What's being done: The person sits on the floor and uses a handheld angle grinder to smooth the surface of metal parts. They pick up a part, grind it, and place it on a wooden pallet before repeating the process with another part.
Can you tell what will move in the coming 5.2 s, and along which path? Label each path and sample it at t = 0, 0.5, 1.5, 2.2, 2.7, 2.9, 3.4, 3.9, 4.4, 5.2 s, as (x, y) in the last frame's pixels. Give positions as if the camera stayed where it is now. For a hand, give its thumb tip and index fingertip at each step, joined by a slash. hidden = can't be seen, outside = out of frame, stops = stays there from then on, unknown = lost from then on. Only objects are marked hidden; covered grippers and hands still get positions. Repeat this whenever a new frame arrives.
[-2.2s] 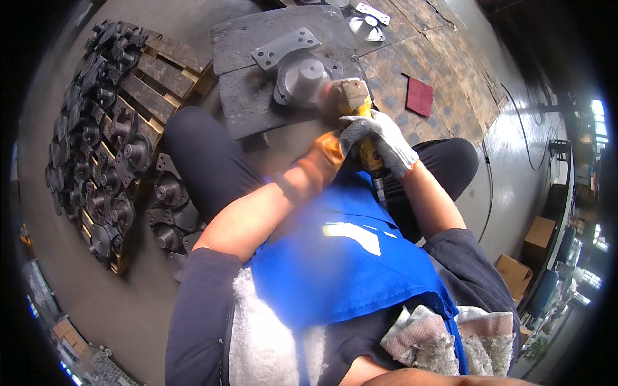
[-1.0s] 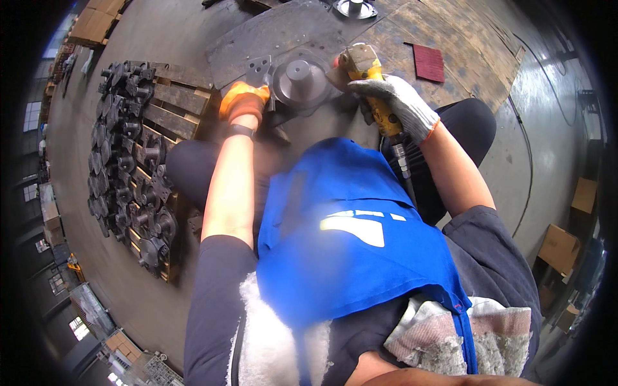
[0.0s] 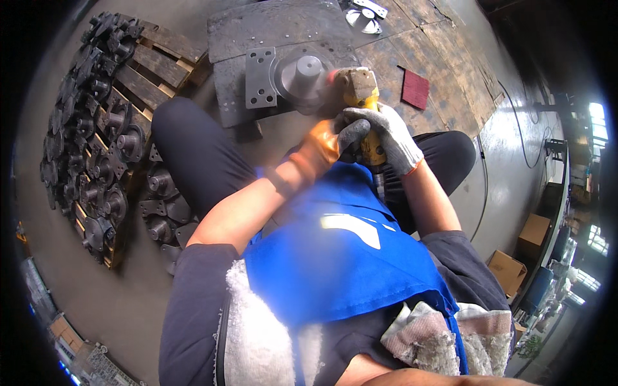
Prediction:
yellow angle grinder with wire brush: (366, 113) (355, 117) (352, 118) (358, 115) (364, 110) (369, 108) (364, 110) (353, 117) (357, 117) (419, 81)
left hand: (366, 139)/(369, 125) (354, 139)/(359, 127) (342, 144)/(351, 136) (341, 144)/(344, 143) (358, 134)/(364, 126) (361, 128)/(363, 118) (359, 132)/(364, 125) (350, 142)/(355, 134) (352, 141)/(350, 138) (263, 93)/(274, 103)
right hand: (359, 107)/(347, 109) (347, 115)/(337, 115) (341, 115)/(330, 117) (344, 123)/(336, 120) (353, 108)/(342, 108) (358, 103)/(346, 104) (354, 106)/(344, 110) (338, 120)/(330, 120) (338, 126)/(334, 119) (428, 72)/(410, 63)

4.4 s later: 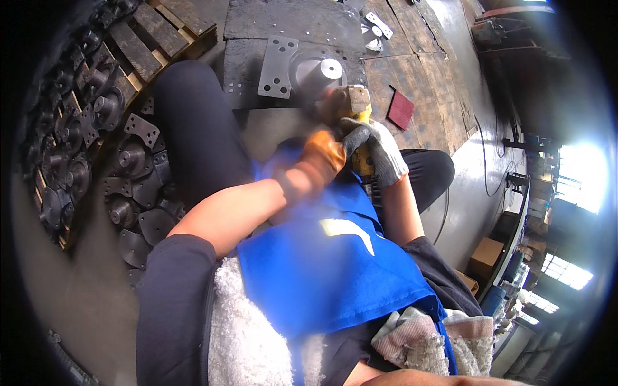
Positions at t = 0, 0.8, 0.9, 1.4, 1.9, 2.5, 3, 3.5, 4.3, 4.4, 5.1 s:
yellow angle grinder with wire brush: (359, 126) (422, 106) (424, 112) (397, 124) (389, 121) (373, 127) (348, 122) (342, 113) (364, 114) (358, 111) (364, 97)
metal flanged hub with drilled bracket: (309, 74) (304, 75) (301, 74) (277, 56) (306, 53) (303, 60) stops
left hand: (346, 149)/(344, 145) (269, 83)/(274, 96) (261, 78)/(265, 89) (260, 22)/(245, 48) (306, 57)/(292, 38) (372, 139)/(360, 145) (340, 144)/(349, 129) (321, 133)/(329, 120) (348, 130)/(355, 122) (345, 124)/(352, 118) (368, 129)/(371, 111)
right hand: (345, 132)/(339, 125) (433, 101)/(418, 89) (435, 106)/(421, 93) (395, 120)/(380, 119) (382, 114)/(369, 119) (362, 137)/(353, 127) (345, 131)/(334, 125) (338, 121)/(328, 115) (358, 122)/(345, 115) (353, 118)/(342, 111) (359, 99)/(347, 101)

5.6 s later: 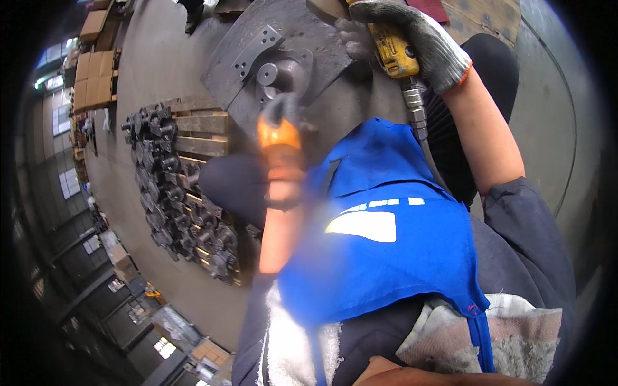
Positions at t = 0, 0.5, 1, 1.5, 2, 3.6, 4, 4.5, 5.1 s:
yellow angle grinder with wire brush: (382, 24) (374, 33) (341, 89) (336, 92) (336, 90) (372, 63) (363, 85) (371, 64) (411, 41)
metal flanged hub with drilled bracket: (274, 70) (270, 68) (277, 88) stops
left hand: (290, 96)/(286, 94) (280, 72)/(260, 74) (272, 119)/(284, 121) (320, 98)/(348, 92) (358, 122)/(355, 99) (376, 136)/(361, 100) (378, 134)/(379, 108) (372, 131)/(375, 100) (384, 162)/(385, 113)
right hand: (381, 16)/(358, 24) (356, 40)/(350, 50) (330, 108)/(341, 112) (333, 121)/(333, 116) (347, 120)/(339, 111) (386, 63)/(368, 64) (367, 94)/(355, 79) (395, 73)/(363, 67) (457, 68)/(416, 53)

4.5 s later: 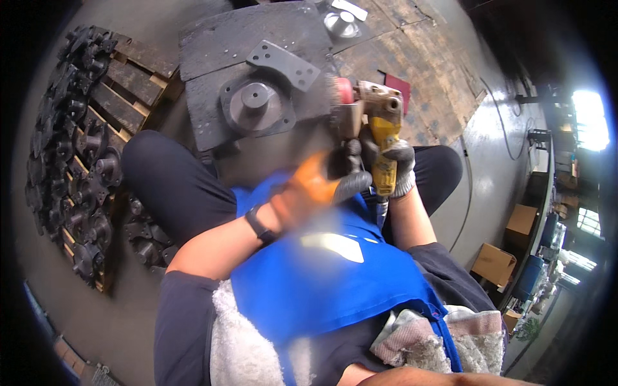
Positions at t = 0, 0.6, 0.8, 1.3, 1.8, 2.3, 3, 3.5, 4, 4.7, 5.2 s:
yellow angle grinder with wire brush: (382, 132) (424, 136) (410, 136) (329, 140) (323, 132) (319, 133) (321, 134) (318, 137) (315, 138) (321, 127) (317, 127)
left hand: (367, 184)/(371, 160) (374, 213)/(384, 176) (373, 207)/(381, 172) (337, 180)/(351, 160) (327, 166)/(338, 148) (327, 165)/(336, 149) (332, 177)/(343, 150) (331, 183)/(339, 155) (330, 175)/(333, 150) (328, 154)/(329, 133) (332, 146)/(331, 128)
right hand: (393, 147)/(361, 126) (432, 164)/(407, 140) (424, 155)/(397, 132) (323, 144)/(313, 148) (316, 135)/(309, 139) (310, 138)/(303, 147) (313, 135)/(304, 139) (318, 129)/(305, 139) (308, 140)/(298, 141) (310, 135)/(301, 135) (307, 138)/(301, 133)

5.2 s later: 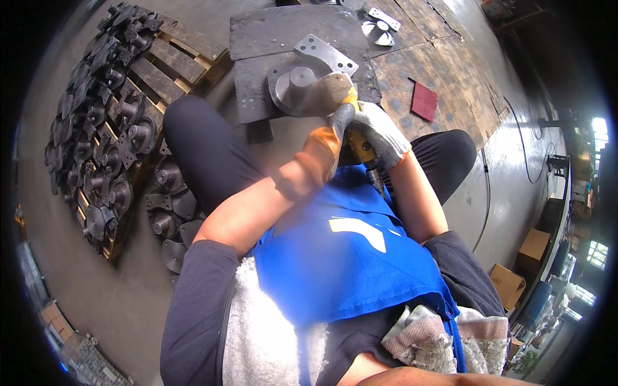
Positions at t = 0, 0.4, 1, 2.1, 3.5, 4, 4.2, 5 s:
yellow angle grinder with wire brush: (352, 113) (356, 112) (351, 121) (466, 133) (461, 122) (450, 98) (433, 90) (394, 69)
metal flanged hub with drilled bracket: (304, 79) (304, 79) (304, 79) (304, 79) (304, 79) (319, 61) (329, 56) (320, 55)
left hand: (365, 129)/(364, 117) (355, 136)/(360, 118) (359, 152)/(361, 131) (257, 95)/(249, 107) (276, 19)/(277, 9) (296, 82)/(293, 92) (301, 71)/(304, 91) (398, 86)/(403, 79)
right hand: (343, 121)/(337, 118) (346, 111)/(336, 113) (343, 122)/(333, 124) (458, 129)/(470, 119) (473, 141)/(469, 126) (465, 105)/(436, 89) (435, 86)/(412, 84) (389, 65)/(377, 66)

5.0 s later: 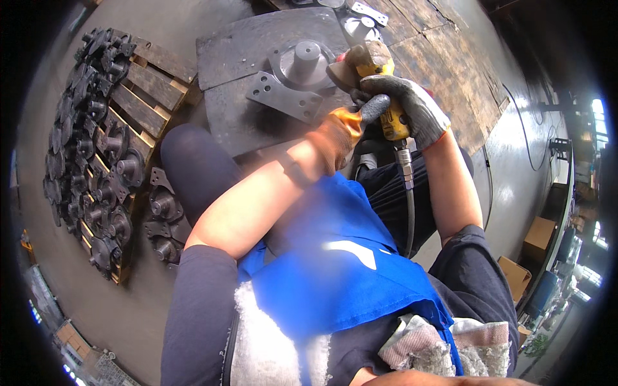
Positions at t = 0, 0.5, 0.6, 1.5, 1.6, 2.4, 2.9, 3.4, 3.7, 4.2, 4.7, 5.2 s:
yellow angle grinder with wire brush: (381, 87) (371, 87) (372, 85) (369, 80) (367, 81) (371, 84) (367, 87) (367, 87) (374, 88) (355, 86) (365, 87) (390, 86)
left hand: (387, 109)/(394, 96) (361, 141)/(369, 123) (357, 143)/(364, 124) (356, 145)/(365, 120) (359, 141)/(365, 119) (376, 108)/(381, 94) (377, 127)/(365, 116) (388, 114)/(366, 111) (375, 126)/(379, 111) (360, 121)/(361, 103) (368, 125)/(373, 109) (389, 127)/(392, 124)
right hand: (376, 85)/(362, 84) (365, 92)/(353, 92) (363, 90)/(351, 89) (362, 78)/(352, 79) (360, 78)/(350, 79) (366, 81)/(357, 79) (363, 82)/(350, 82) (358, 77)/(351, 78) (361, 75)/(355, 78) (357, 73)/(351, 74) (357, 72)/(351, 75) (381, 80)/(369, 80)

